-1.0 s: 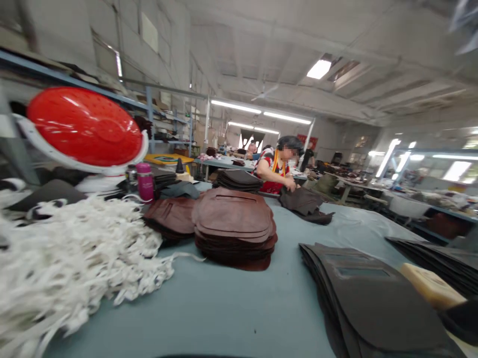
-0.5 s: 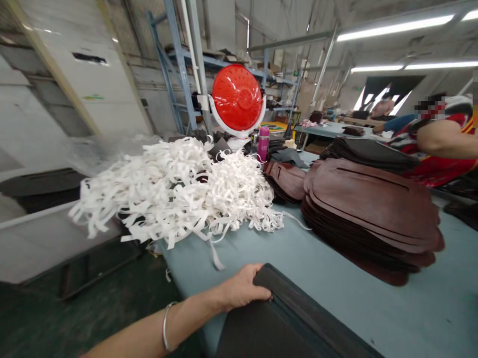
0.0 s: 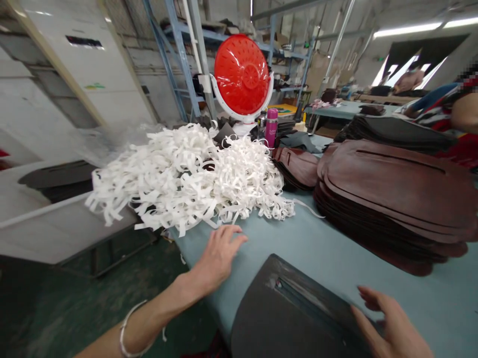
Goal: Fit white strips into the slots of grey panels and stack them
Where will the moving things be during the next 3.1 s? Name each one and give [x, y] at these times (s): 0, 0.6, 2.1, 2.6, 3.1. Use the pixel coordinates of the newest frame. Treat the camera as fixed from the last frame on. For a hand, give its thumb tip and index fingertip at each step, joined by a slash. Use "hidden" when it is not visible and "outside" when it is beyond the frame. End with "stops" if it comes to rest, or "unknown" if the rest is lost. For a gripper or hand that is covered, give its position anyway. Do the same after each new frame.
grey panel with slot: [307, 344] outside stops
white strip: hidden [302, 304] [340, 329] [344, 332] [341, 328]
left hand: [228, 248]/[246, 241] [273, 286]/[270, 288] [296, 279]/[283, 281] [294, 277]/[283, 278] [314, 353]/[335, 331]

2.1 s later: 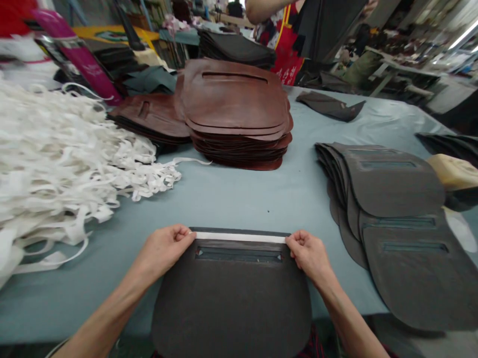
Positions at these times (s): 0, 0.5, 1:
left hand: [197, 233]/[191, 242] [196, 232]/[189, 240] [227, 269]/[234, 244]
right hand: [289, 238]/[291, 246] [288, 239]/[293, 245] [265, 255]/[253, 238]

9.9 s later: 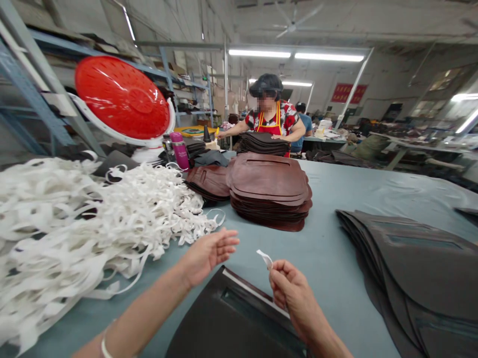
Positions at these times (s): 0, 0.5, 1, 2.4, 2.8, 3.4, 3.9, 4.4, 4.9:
white strip: [265, 259] [251, 289] [251, 305] [258, 310] [258, 309] [255, 309] [254, 309] [252, 302] [258, 304]
left hand: [227, 233]/[235, 232] [241, 258]/[240, 266] [262, 303]/[261, 286] [208, 296]/[209, 301] [208, 295]/[208, 299] [197, 326]/[232, 304] [225, 334]/[252, 307] [213, 327]/[239, 293] [217, 310]/[227, 283]
right hand: [269, 267]/[272, 273] [265, 300]/[269, 314] [273, 319]/[276, 333] unknown

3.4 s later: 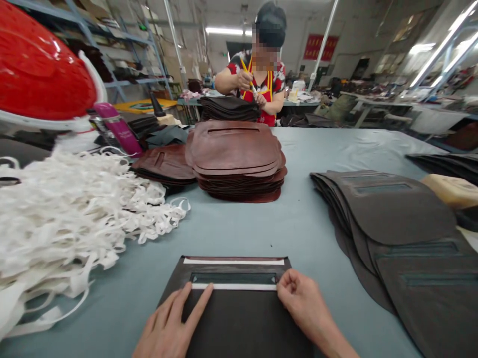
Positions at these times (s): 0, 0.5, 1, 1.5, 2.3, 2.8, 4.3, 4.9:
grey panel with slot: [233, 313] [233, 313] [233, 313] [233, 313] [233, 313] [233, 313] [199, 303] [205, 295]
white strip: [235, 286] [234, 287] [230, 281] [236, 281] [235, 281] [236, 280] [215, 265] [211, 266]
left hand: [171, 323]/[208, 290] [205, 319]/[230, 286] [190, 318]/[215, 278] [192, 300]/[200, 271] [194, 298]/[202, 272] [195, 299]/[201, 272] [168, 252]/[169, 250] [183, 264]/[177, 256]

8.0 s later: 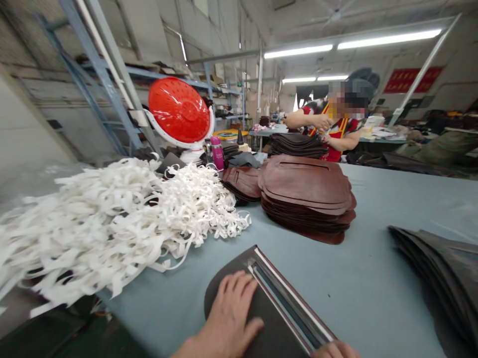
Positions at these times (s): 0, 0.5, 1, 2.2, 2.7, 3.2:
grey panel with slot: [265, 313] [285, 282] [267, 284] [277, 292] stops
white strip: [246, 218] [246, 218] [251, 224] [296, 311] [268, 318] [274, 324]
left hand: [258, 315]/[260, 288] [254, 282]/[265, 274] [245, 228]/[249, 231] [285, 302]/[282, 312] [239, 287]/[235, 293] [232, 296]/[228, 303]

